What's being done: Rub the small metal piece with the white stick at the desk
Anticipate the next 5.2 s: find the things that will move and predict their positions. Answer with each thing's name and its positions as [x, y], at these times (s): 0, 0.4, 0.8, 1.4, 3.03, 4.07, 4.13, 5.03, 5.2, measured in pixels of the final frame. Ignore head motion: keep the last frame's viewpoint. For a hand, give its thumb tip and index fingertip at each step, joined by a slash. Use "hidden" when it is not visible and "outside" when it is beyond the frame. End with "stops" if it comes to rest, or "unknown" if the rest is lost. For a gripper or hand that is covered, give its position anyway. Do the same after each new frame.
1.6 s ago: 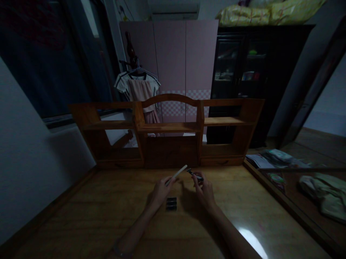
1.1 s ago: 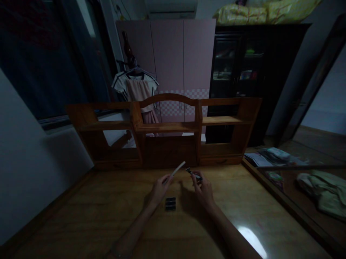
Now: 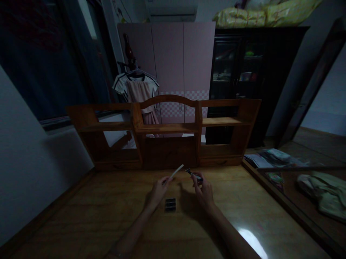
white toothbrush-like stick: [173, 175] [179, 177] [178, 177] [178, 176] hidden [175, 178] [175, 178] [176, 185] [175, 184]
right hand: [195, 177]/[193, 176] [195, 178]/[193, 176] [195, 178]/[193, 176] [196, 177]/[194, 170] [194, 179]/[191, 173] [189, 182]/[187, 173] stops

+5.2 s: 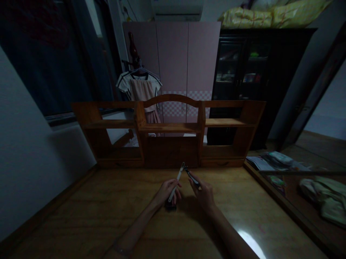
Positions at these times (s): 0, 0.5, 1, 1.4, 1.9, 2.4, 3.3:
white toothbrush-like stick: [176, 183] [178, 183] [178, 182] [178, 181] [178, 177] [177, 176] [177, 173]
small metal razor-like tool: [193, 178] [192, 178] [193, 178] [192, 177] [194, 177] [200, 172] [193, 173]
left hand: [177, 181]/[181, 186] [179, 182]/[183, 186] [180, 183]/[183, 185] [180, 183]/[181, 186] [177, 182]/[180, 184] [176, 181]/[178, 184] [175, 178]/[178, 171]
right hand: [191, 182]/[190, 173] [190, 182]/[189, 173] [191, 182]/[191, 173] [191, 182]/[191, 173] [194, 181]/[193, 174] [199, 178]/[200, 168] [196, 176]/[194, 171]

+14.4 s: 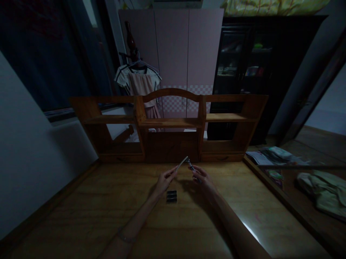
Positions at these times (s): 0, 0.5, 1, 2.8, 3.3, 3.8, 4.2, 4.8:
right hand: [194, 172]/[193, 167] [195, 172]/[193, 166] [196, 171]/[193, 166] [200, 169]/[199, 164] [197, 172]/[195, 167] stops

